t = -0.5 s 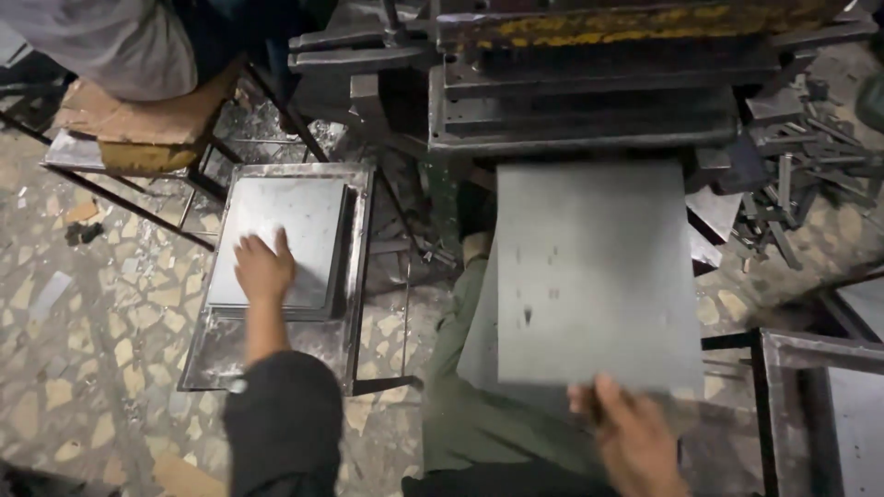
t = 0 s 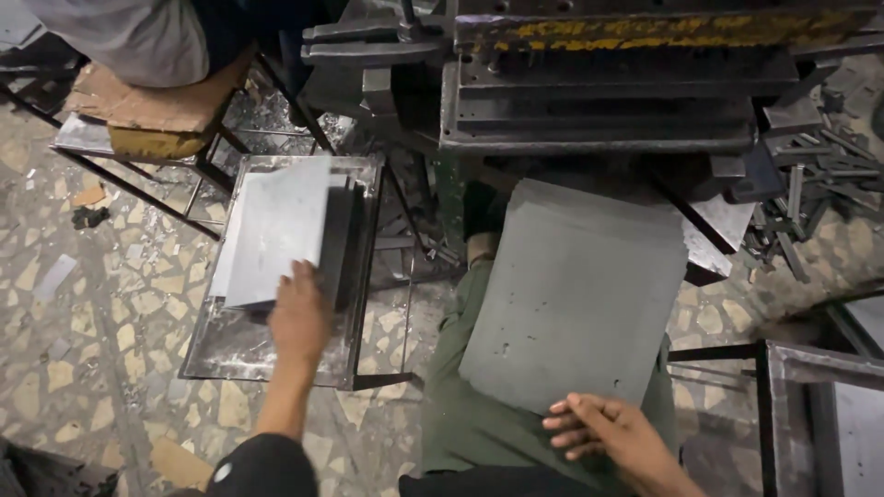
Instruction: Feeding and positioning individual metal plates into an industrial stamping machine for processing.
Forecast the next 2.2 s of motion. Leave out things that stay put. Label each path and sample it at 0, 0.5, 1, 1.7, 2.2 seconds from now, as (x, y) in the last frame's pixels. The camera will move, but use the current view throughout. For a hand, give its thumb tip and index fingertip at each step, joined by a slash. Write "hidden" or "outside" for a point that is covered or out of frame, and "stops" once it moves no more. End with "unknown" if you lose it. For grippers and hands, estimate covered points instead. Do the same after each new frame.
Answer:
shiny silver metal plate: (280, 233) (272, 265) (275, 263) (272, 257) (283, 247)
left hand: (311, 297)/(299, 263) (229, 329)/(233, 342) (237, 335)/(254, 338) (228, 338)/(227, 339) (261, 345)/(266, 336)
right hand: (576, 397)/(554, 416) (569, 397)/(548, 413) (568, 395)/(549, 412) (570, 391)/(551, 407) (580, 373)/(562, 386)

